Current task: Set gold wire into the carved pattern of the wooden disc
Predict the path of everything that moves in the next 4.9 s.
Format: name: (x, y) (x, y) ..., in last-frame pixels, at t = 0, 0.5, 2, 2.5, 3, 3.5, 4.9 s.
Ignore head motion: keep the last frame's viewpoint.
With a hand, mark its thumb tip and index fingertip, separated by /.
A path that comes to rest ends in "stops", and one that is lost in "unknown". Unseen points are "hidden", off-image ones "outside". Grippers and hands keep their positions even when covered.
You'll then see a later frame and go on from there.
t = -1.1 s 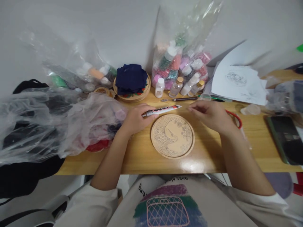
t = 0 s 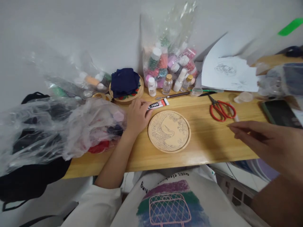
thin gold wire: hidden hidden (182, 138) (179, 140) (179, 140) (178, 142) (175, 154)
left hand: (151, 109)/(151, 106) (157, 119)/(152, 124) (178, 141)/(178, 141) (174, 141)/(173, 146) (174, 142)/(173, 152) (175, 145)/(174, 153) (172, 155)/(170, 167)
right hand: (231, 128)/(230, 129) (238, 130)/(230, 131) (187, 139)/(183, 139) (187, 140)/(183, 139) (187, 141)/(183, 141) (189, 143)/(184, 144) (182, 155)/(176, 159)

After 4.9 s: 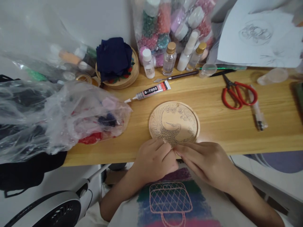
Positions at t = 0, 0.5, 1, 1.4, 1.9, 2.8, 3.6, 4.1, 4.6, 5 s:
thin gold wire: (174, 149) (173, 145) (172, 142) (170, 131) (173, 119) (172, 124) (194, 117) (207, 112) (209, 113) (210, 114)
left hand: (171, 150)/(168, 162) (167, 147)/(165, 158) (166, 143)/(165, 154) (162, 137)/(162, 141) (150, 122)/(148, 114) (164, 123)/(163, 133) (155, 118)/(158, 113) (153, 116)/(158, 113) (155, 116)/(159, 112) (156, 115)/(159, 112)
right hand: (182, 152)/(175, 155) (178, 148)/(175, 153) (178, 143)/(173, 143) (178, 133)/(175, 132) (181, 123)/(178, 121) (178, 123)/(176, 123) (171, 112)/(172, 114) (169, 113)/(168, 114) stops

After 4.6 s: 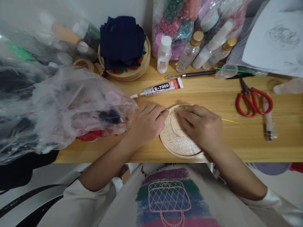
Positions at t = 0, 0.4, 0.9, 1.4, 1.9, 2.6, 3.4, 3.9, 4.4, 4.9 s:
thin gold wire: (227, 120) (229, 121) (247, 125) (241, 124) (227, 121) (226, 122) (225, 121) (223, 120) stops

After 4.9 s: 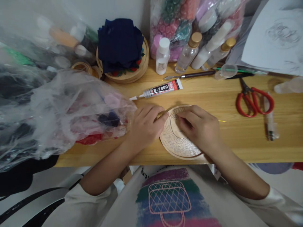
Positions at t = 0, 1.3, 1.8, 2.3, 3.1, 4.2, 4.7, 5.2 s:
right hand: (178, 116)/(177, 117) (177, 117)/(173, 113) (176, 119)/(171, 115) (176, 120)/(170, 115) (177, 118)/(173, 112) (176, 122)/(173, 112) (175, 125)/(173, 113) (175, 125)/(172, 113)

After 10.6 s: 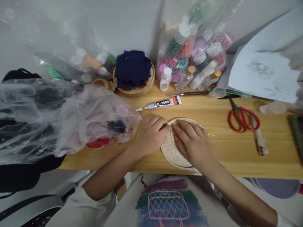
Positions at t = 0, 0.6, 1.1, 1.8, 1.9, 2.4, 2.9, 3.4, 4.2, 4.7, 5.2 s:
thin gold wire: (212, 135) (212, 135) (212, 135) (213, 135) (213, 135) (213, 135) (223, 138) (188, 143) (183, 146) stops
left hand: (167, 129)/(170, 129) (167, 130)/(170, 129) (166, 130)/(170, 129) (165, 129)/(170, 129) (166, 130)/(170, 129) (165, 129)/(170, 131) (162, 126)/(167, 126) (163, 131)/(171, 124) (165, 133)/(171, 128) stops
right hand: (175, 135)/(172, 125) (174, 135)/(172, 125) (175, 135)/(172, 125) (175, 135)/(172, 125) (175, 135)/(172, 125) (174, 135)/(172, 125) (175, 134)/(172, 125) (208, 128)/(196, 133) (203, 124)/(194, 129) (199, 126)/(191, 132) (199, 126)/(191, 132)

